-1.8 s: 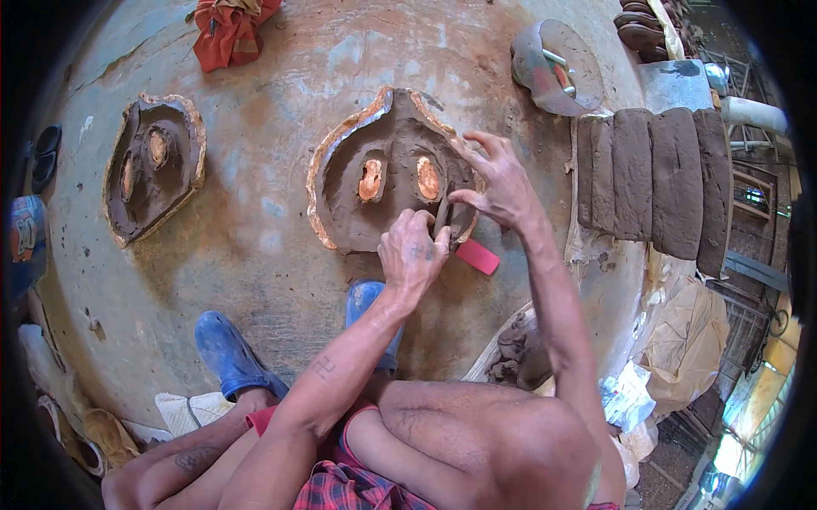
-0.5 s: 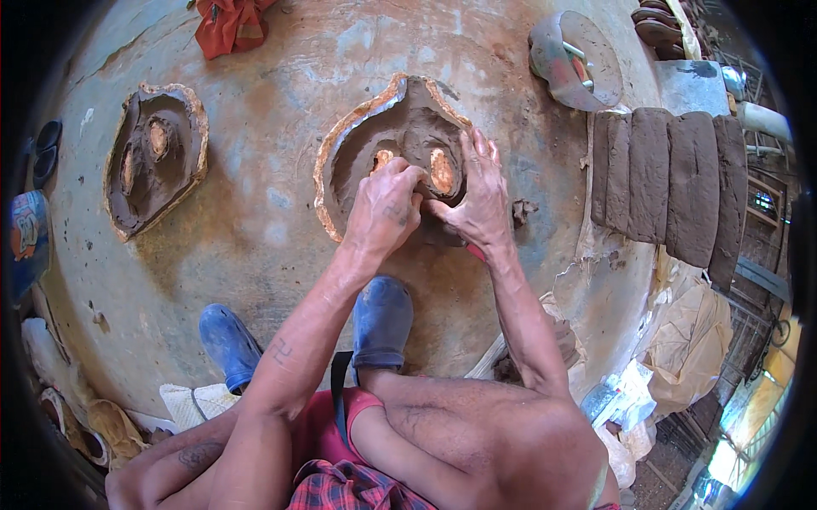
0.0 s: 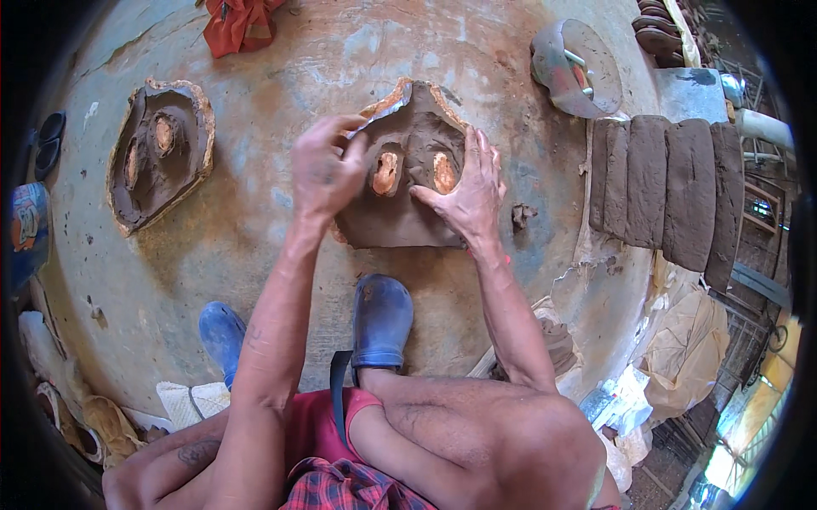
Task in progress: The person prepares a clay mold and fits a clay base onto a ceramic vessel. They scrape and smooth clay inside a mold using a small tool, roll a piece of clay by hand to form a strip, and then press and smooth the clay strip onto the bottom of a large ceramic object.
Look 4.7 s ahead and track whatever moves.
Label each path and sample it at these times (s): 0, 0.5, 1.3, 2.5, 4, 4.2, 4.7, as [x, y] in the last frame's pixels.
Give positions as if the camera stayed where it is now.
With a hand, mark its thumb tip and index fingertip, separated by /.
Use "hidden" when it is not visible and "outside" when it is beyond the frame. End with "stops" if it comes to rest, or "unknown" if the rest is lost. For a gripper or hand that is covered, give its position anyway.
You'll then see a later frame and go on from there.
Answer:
left hand: [365, 142]/[366, 128] [286, 157]/[270, 136] [297, 156]/[271, 129] [303, 153]/[278, 129] [323, 156]/[322, 137] stops
right hand: [413, 195]/[469, 127] [418, 180]/[473, 126] [421, 152]/[480, 125] [453, 148]/[450, 120] [445, 204]/[458, 151] [427, 231]/[470, 179] [421, 226]/[480, 186]

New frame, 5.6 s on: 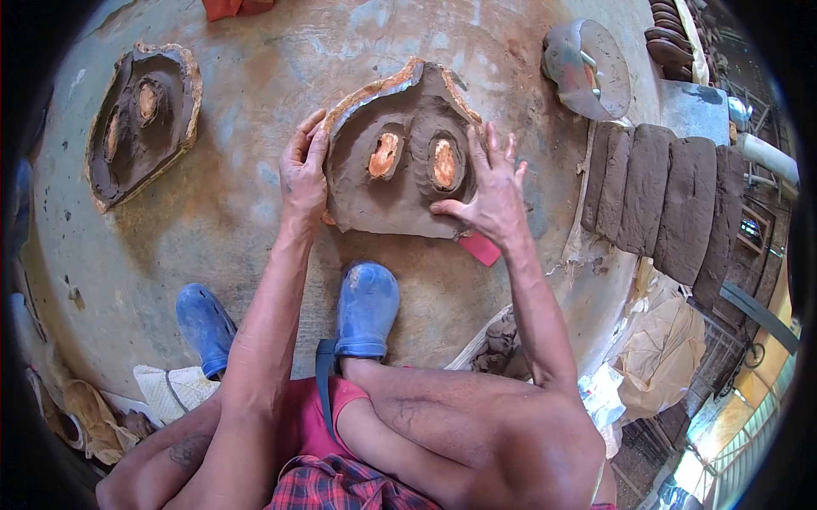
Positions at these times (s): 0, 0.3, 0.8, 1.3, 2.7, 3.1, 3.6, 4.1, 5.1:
hand-rolled piece of clay: [521, 209] [521, 209] [521, 209] hidden [472, 204] [502, 252] [481, 250] [473, 250] [446, 156]
left hand: [322, 131]/[324, 112] [324, 130]/[325, 112] [325, 130]/[327, 111] [329, 129]/[327, 108] [489, 170]/[498, 146] [530, 211]/[521, 148] [539, 230]/[532, 118] [474, 155]/[505, 139] [385, 109]/[448, 81]
right hand: [435, 212]/[473, 128] [424, 206]/[484, 132] [407, 194]/[482, 134] [396, 216]/[425, 131] [522, 237]/[523, 180] [557, 268]/[555, 181] [565, 224]/[567, 163] [519, 323]/[567, 183] [442, 165]/[474, 125]

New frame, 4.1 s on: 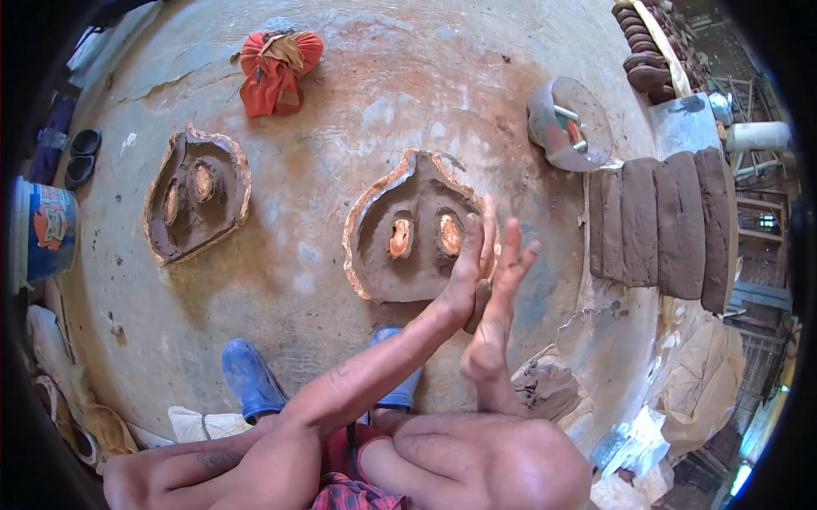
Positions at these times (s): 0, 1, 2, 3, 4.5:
hand-rolled piece of clay: [479, 306] [449, 231] [416, 206] [421, 229] [418, 251]
left hand: [459, 227]/[495, 209] [390, 201]/[438, 170] [361, 206]/[368, 193] stops
right hand: [497, 346]/[534, 234] [441, 238]/[461, 203] [431, 210]/[417, 196] [430, 248]/[431, 230] [406, 275]/[425, 257]

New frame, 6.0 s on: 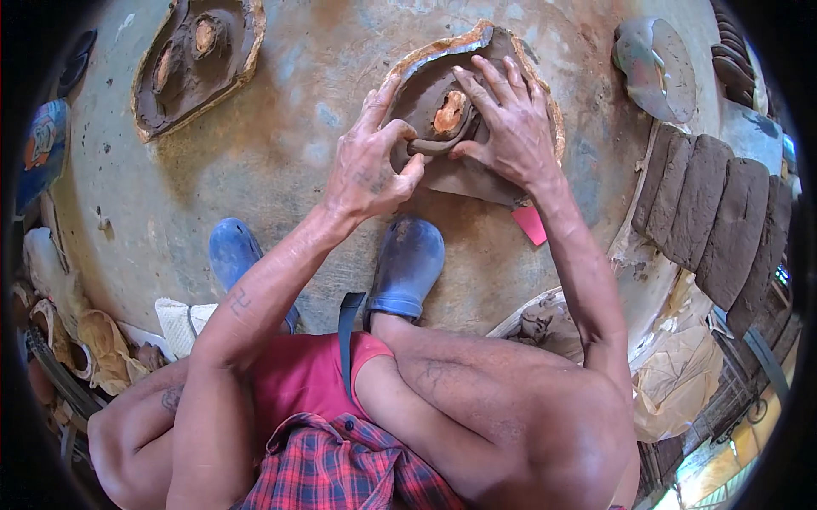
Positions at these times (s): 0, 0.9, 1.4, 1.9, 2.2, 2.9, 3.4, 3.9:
hand-rolled piece of clay: [437, 145] [416, 128] [424, 98] [427, 94] [436, 87] [434, 112] stops
left hand: [413, 158]/[409, 137] [415, 119]/[427, 91] [395, 80]/[396, 55] [398, 91]/[401, 79] [401, 96]/[403, 82] [405, 94]/[405, 80] [405, 94]/[407, 80] [407, 78]/[413, 65]
right hand: [452, 154]/[453, 67] [424, 134]/[478, 56] [418, 116]/[485, 54] [426, 108]/[483, 60] [432, 105]/[483, 67] [450, 78]/[485, 64] [489, 61]/[491, 52] [511, 94]/[472, 70]

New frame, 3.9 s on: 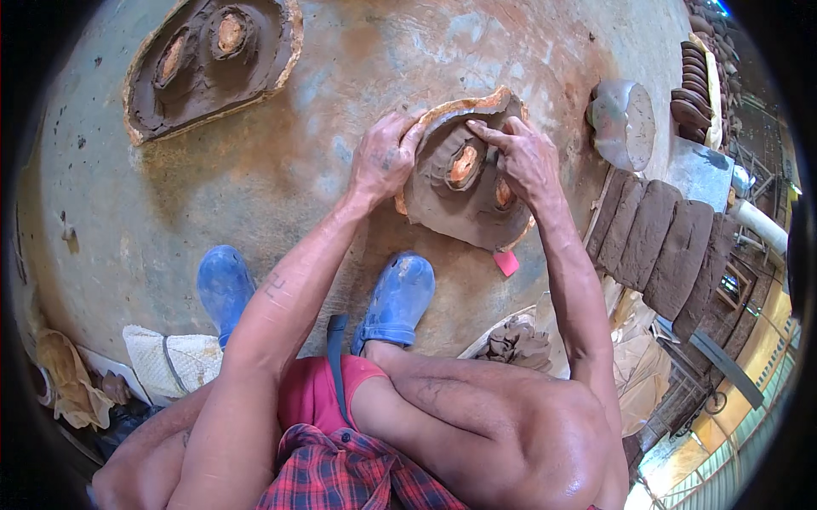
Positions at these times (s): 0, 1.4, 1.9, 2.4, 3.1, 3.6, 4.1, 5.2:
right hand: [504, 148]/[473, 123] [497, 165]/[519, 153] [471, 218]/[491, 162] [485, 196]/[482, 206] [467, 158]/[479, 133] [460, 171]/[465, 135] [458, 201]/[441, 157] [527, 232]/[525, 225]

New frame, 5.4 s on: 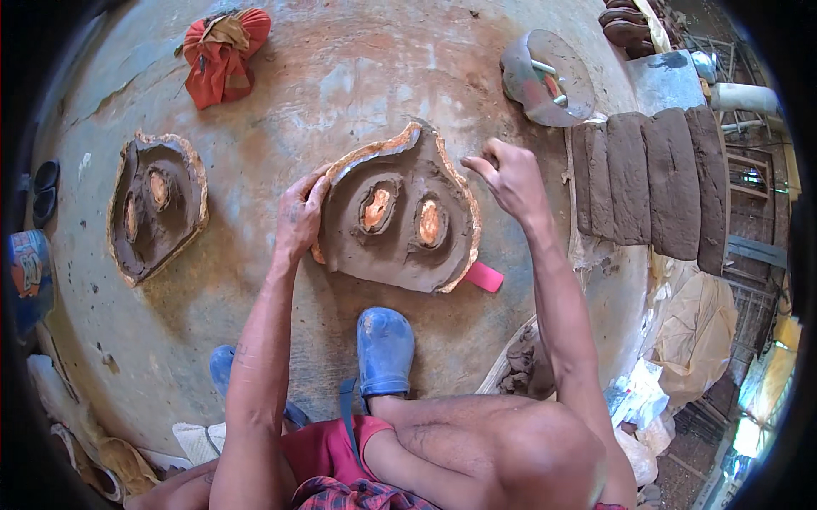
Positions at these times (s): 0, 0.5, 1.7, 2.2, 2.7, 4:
clay-lined plaster mold: [398, 213] [398, 218] [400, 211] [397, 211] [402, 211] [438, 207]
pink plastic scraper: [483, 277] [483, 277] [483, 277] [483, 277] [483, 275] [336, 204]
left hand: [325, 181]/[331, 169] [323, 186]/[330, 172] [334, 155]/[332, 151] [315, 142]/[303, 134] [358, 216]/[322, 206] [431, 289]/[386, 259]
right hand: [464, 167]/[485, 163] [419, 164]/[428, 124] [581, 343]/[588, 337] [599, 314]/[606, 318] [493, 286]/[501, 266] [374, 204]/[376, 200]

